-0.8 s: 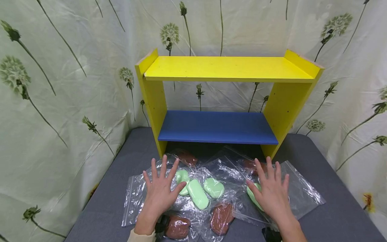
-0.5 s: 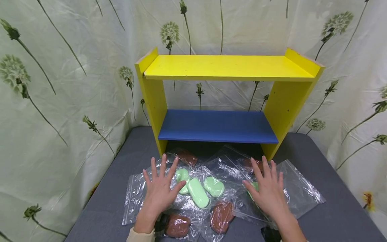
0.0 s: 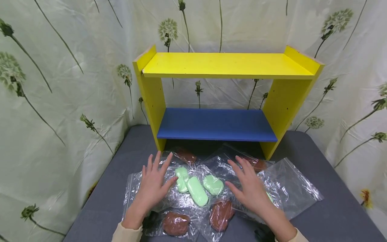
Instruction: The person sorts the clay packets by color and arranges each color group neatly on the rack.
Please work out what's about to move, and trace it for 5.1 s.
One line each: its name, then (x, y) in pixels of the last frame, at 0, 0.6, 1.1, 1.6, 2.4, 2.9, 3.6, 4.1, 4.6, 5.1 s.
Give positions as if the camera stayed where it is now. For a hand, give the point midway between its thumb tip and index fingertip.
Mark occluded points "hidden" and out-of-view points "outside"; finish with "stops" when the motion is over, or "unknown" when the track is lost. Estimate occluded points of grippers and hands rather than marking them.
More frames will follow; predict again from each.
green clay in clear bag: (197, 191) (197, 191) (194, 190) (194, 191) (198, 188) (213, 168) (244, 144) (282, 125) (366, 91) (382, 42)
left hand: (172, 167) (174, 144) (176, 145) (176, 143) stops
right hand: (226, 173) (192, 189) (189, 197) (191, 192) (198, 189) (209, 168) (245, 143) (285, 124) (374, 85) (382, 38)

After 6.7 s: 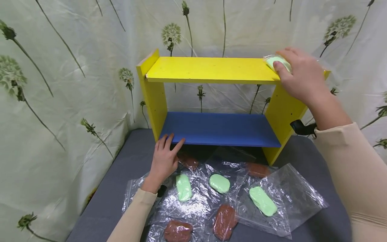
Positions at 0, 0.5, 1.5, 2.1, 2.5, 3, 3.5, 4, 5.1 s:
green clay in clear bag: (263, 201) (263, 201) (263, 201) (259, 199) (259, 201) (258, 196) (260, 184) (277, 158) (354, 36)
right hand: (277, 56) (279, 93) (256, 195) (253, 204) (256, 202) (256, 199) (262, 188) (280, 163) (369, 31)

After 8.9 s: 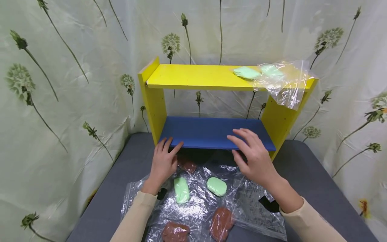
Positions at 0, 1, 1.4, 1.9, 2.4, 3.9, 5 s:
green clay in clear bag: (216, 186) (216, 185) (214, 185) (214, 181) (220, 169) (231, 99) (278, 37)
right hand: (229, 144) (210, 185) (207, 187) (211, 182) (218, 173) (232, 97) (276, 31)

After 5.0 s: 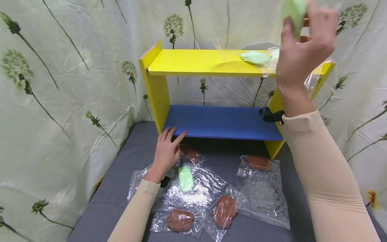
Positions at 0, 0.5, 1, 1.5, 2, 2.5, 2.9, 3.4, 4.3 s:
green clay in clear bag: (294, 15) (228, 59) (226, 61) (228, 60) (232, 60) stops
right hand: (292, 7) (229, 53) (229, 60) (221, 66) (233, 87) (223, 123) (205, 146) (211, 158) (239, 154)

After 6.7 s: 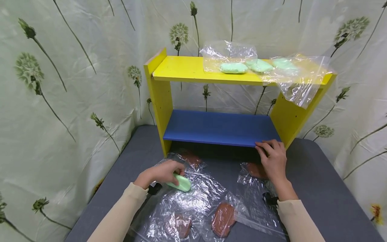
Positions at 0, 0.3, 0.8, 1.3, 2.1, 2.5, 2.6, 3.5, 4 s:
green clay in clear bag: (180, 183) (178, 172) (172, 149) (161, 136) (102, 79) (36, 60) (62, 58) (168, 44) (192, 58)
left hand: (179, 183) (179, 172) (171, 147) (159, 132) (98, 71) (38, 50) (59, 47) (165, 43) (193, 61)

